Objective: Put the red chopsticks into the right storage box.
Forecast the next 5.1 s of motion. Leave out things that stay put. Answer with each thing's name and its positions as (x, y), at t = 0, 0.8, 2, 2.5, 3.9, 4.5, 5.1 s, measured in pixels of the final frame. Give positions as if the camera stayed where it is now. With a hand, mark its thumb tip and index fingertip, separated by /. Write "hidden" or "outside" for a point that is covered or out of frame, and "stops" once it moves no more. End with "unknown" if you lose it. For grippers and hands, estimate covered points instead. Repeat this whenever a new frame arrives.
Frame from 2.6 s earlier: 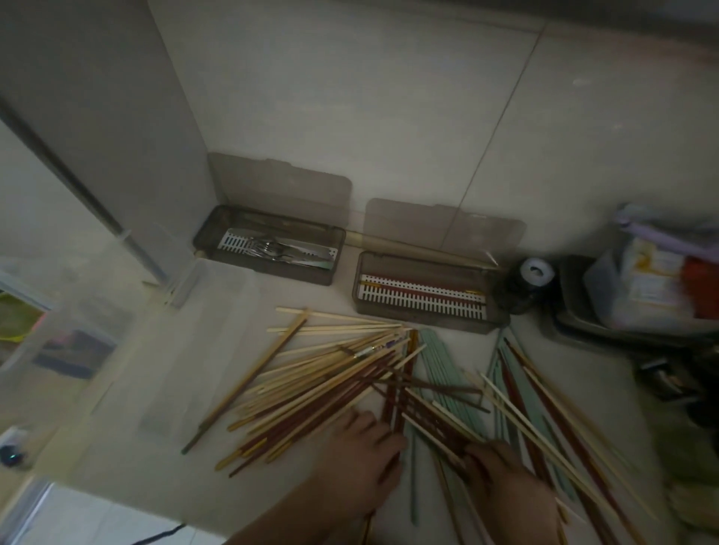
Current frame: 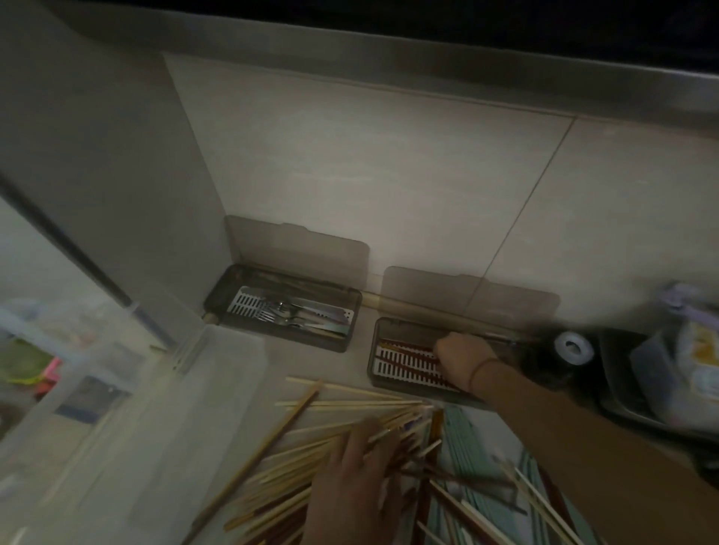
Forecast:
red chopstick with gold end: hidden hidden (358, 542) (361, 539) (444, 372) (447, 386) hidden
red chopstick with gold end: hidden hidden hidden hidden outside (407, 468) (439, 363)

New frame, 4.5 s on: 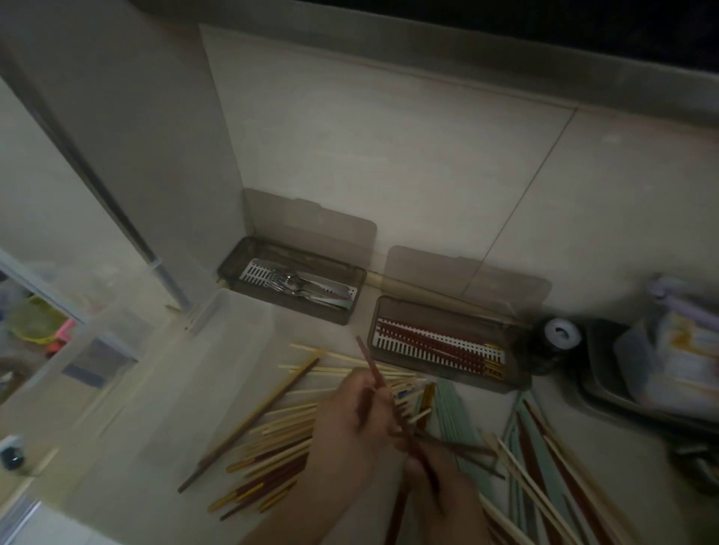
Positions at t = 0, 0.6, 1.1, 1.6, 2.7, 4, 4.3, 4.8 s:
red chopstick with gold end: (399, 417) (436, 341) (440, 341) (445, 346) hidden hidden hidden hidden
red chopstick with gold end: hidden hidden hidden (470, 496) (477, 501) (436, 344) (435, 342) hidden
left hand: (389, 382)/(391, 398) (379, 378)/(377, 347) (374, 462)/(375, 443) (348, 471)/(341, 462) (388, 438)/(393, 412) (383, 388)/(385, 352) (372, 394)/(377, 354) (320, 481)/(313, 481)
right hand: (402, 457)/(391, 432) (454, 357)/(457, 359) (459, 347)/(471, 355) (473, 508)/(468, 505) (482, 499)/(481, 491) (465, 356)/(452, 364) (463, 356)/(456, 361) (420, 431)/(405, 429)

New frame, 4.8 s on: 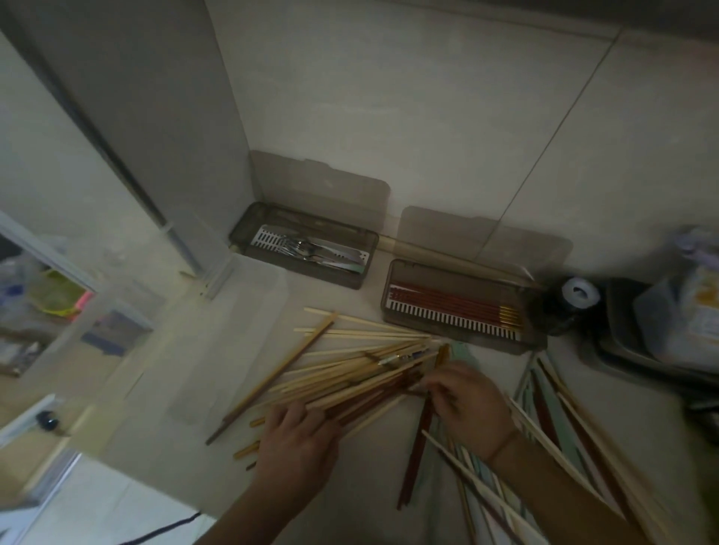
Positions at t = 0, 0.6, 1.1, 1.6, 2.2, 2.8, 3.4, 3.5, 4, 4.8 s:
red chopstick with gold end: (328, 423) (319, 425) (286, 455) (447, 321) (449, 301) hidden hidden hidden hidden hidden
red chopstick with gold end: hidden hidden hidden hidden hidden (425, 432) (425, 432) (429, 432) (388, 469) (453, 302)
left hand: (338, 435)/(332, 435) (324, 440)/(315, 440) (275, 482)/(270, 472) (402, 387)/(397, 396) (393, 340)/(391, 299) (369, 399)/(370, 393) (413, 483)/(392, 481) (416, 467)/(394, 452) (368, 498)/(348, 476) (392, 320)/(390, 287)
right hand: (435, 388)/(420, 387) (393, 447)/(380, 445) (373, 440)/(360, 434) (422, 339)/(411, 344) (472, 322)/(469, 316) (466, 322)/(463, 324) (427, 467)/(422, 438) (427, 473)/(423, 438) (415, 461)/(404, 422) (516, 314)/(515, 314)

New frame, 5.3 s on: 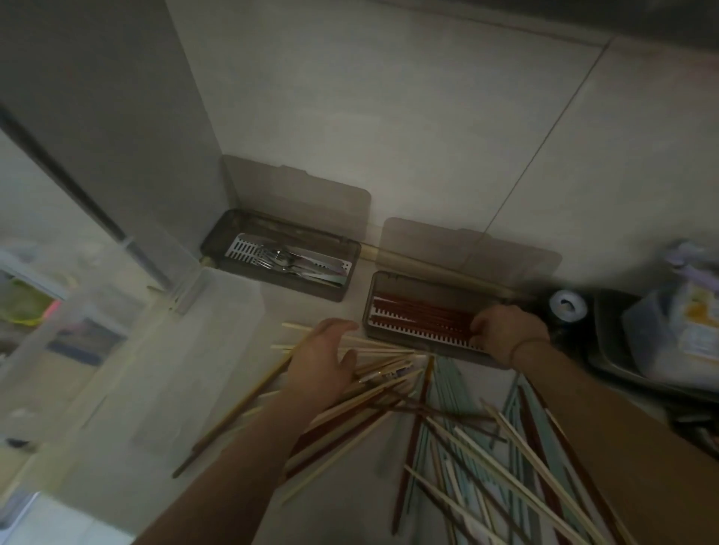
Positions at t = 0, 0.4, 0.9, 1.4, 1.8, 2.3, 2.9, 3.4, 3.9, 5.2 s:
red chopstick with gold end: hidden (327, 433) (315, 430) (353, 365) (430, 319) (432, 317) hidden hidden hidden hidden
red chopstick with gold end: hidden hidden hidden hidden hidden hidden (302, 448) (302, 448) (275, 468) (433, 315)
left hand: (351, 352)/(357, 327) (324, 418)/(323, 412) (321, 438)/(318, 427) (350, 387)/(347, 390) (385, 345)/(382, 338) (372, 362)/(369, 328) (336, 412)/(338, 404) (309, 456)/(298, 459) (287, 474)/(280, 470) (280, 410)/(285, 402)
right hand: (467, 336)/(468, 330) (411, 363)/(408, 360) (363, 407)/(355, 400) (396, 378)/(401, 352) (456, 330)/(449, 335) (461, 343)/(458, 340) (430, 422)/(425, 419) (382, 455)/(378, 451) (355, 455)/(346, 438) (452, 329)/(453, 333)

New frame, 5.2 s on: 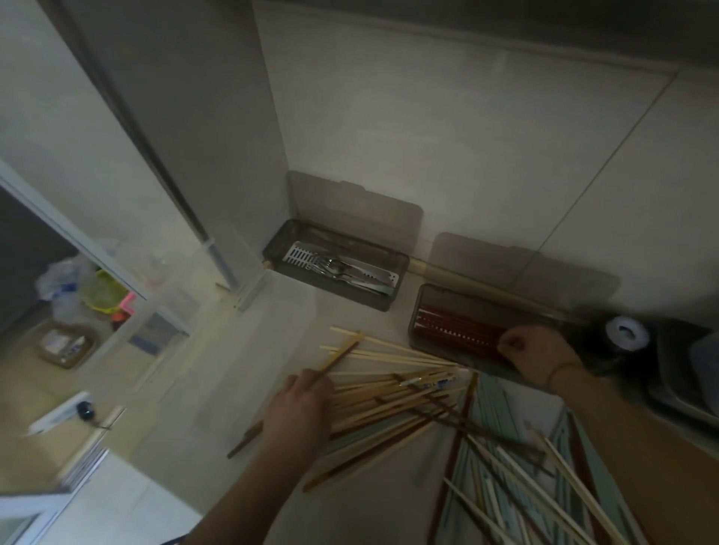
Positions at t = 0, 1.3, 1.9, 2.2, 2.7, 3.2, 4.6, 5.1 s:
brown wooden chopstick: (292, 401) (359, 347) (385, 357) stops
red chopstick with gold end: hidden hidden hidden hidden hidden (357, 428) (326, 413) (478, 366)
left hand: (326, 407)/(330, 401) (354, 346)/(351, 340) (365, 401)/(370, 398) (376, 395)/(381, 385) (372, 418)/(376, 401) (341, 409)/(342, 407) (349, 417)/(339, 415) (453, 324)/(459, 346)
right hand: (498, 347)/(498, 351) (410, 363)/(377, 374) (431, 372)/(431, 361) (454, 379)/(450, 373) (456, 434)/(451, 431) (382, 454)/(379, 447) (360, 418)/(355, 415) (490, 394)/(480, 384)

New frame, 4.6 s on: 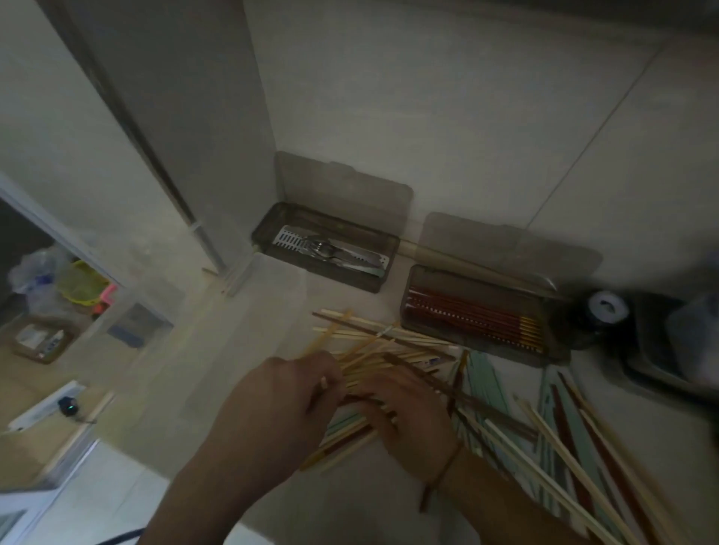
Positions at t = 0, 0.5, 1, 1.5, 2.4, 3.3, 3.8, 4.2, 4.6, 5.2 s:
red chopstick with gold end: (326, 385) (472, 337) (465, 310) (467, 311) hidden hidden hidden hidden hidden hidden
red chopstick with gold end: hidden hidden hidden hidden (343, 404) (360, 360) (506, 325) (475, 306) (466, 314) hidden
left hand: (348, 390)/(338, 389) (446, 300)/(452, 322) (386, 332)/(394, 340) (356, 366)/(365, 361) (316, 420)/(301, 422) (273, 304)/(294, 306) (403, 348)/(408, 346) (388, 327)/(393, 322) (347, 363)/(354, 353) (314, 411)/(308, 415)
right hand: (357, 393)/(353, 390) (484, 363)/(475, 354) (489, 323)/(481, 319) (493, 327)/(489, 330) (389, 406)/(385, 403) (397, 386)/(391, 378) (480, 328)/(463, 330) (523, 309)/(519, 314) (494, 326)/(492, 320) (411, 374)/(405, 371)

